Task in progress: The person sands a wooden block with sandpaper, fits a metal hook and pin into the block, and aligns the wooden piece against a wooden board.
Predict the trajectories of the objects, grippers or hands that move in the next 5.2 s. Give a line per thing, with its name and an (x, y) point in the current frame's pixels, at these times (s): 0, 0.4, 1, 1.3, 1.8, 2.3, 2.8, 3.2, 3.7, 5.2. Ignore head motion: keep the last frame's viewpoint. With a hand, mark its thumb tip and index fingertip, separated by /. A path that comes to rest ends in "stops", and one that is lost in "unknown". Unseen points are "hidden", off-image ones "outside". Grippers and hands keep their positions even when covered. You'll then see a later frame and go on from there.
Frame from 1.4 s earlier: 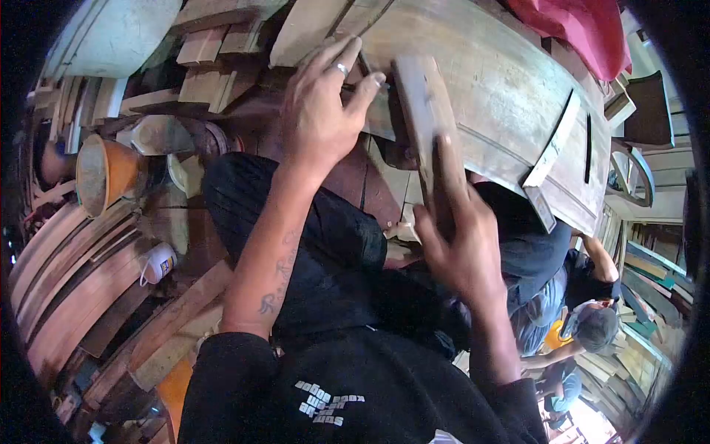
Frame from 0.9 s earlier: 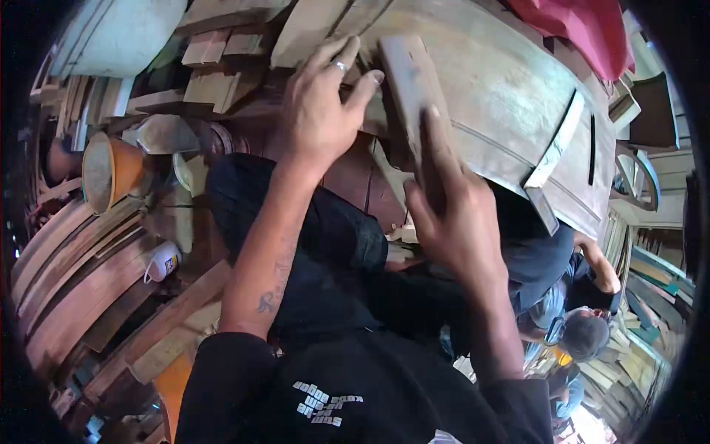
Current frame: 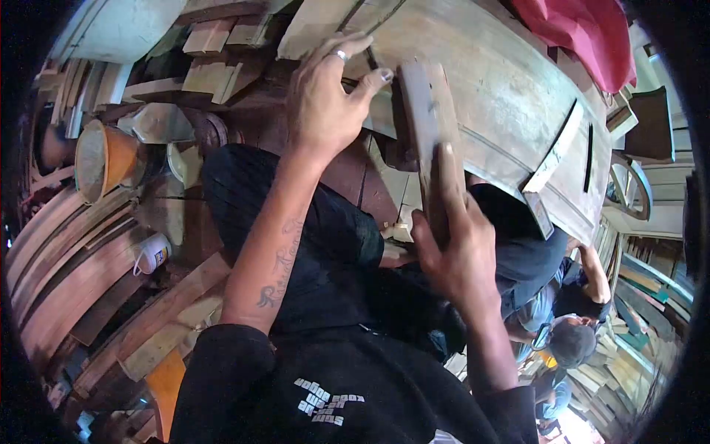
wooden sanding block: (434, 139) (427, 127) (432, 148) (427, 132) (430, 125) (456, 140) (467, 187) (471, 185) (445, 177) (403, 152)
curved metal hook: (372, 61) (371, 61) (373, 62) (373, 62) (377, 60) (407, 82) (417, 77) (379, 107) (395, 147) hidden
left hand: (385, 68)/(365, 37) (381, 71)/(365, 40) (387, 70)/(368, 38) (386, 73)/(366, 42) (384, 73)/(367, 43) (379, 87)/(367, 75) (386, 105)/(392, 87) (369, 147)/(372, 132) (373, 160)/(385, 179) (376, 141)/(379, 141)
right hand: (421, 203)/(446, 128) (418, 207)/(447, 130) (424, 223)/(447, 150) (420, 212)/(443, 137) (412, 206)/(449, 126) (445, 222)/(488, 145) (442, 248)/(480, 189) (454, 252)/(481, 187) (423, 243)/(464, 187) (404, 221)/(430, 164)

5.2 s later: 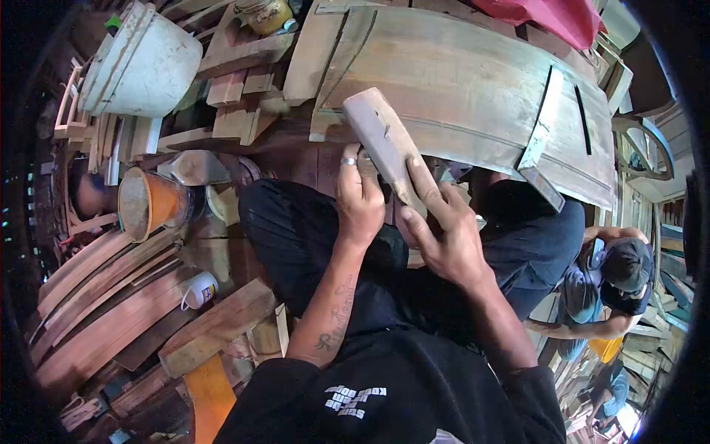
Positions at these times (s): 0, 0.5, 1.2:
wooden sanding block: (390, 153) (388, 154) (475, 136)
left hand: (366, 149)/(372, 150) (364, 148)/(368, 146) (387, 72)/(385, 65)
right hand: (405, 213)/(415, 158) (402, 215)/(412, 162) (465, 196)/(498, 145)

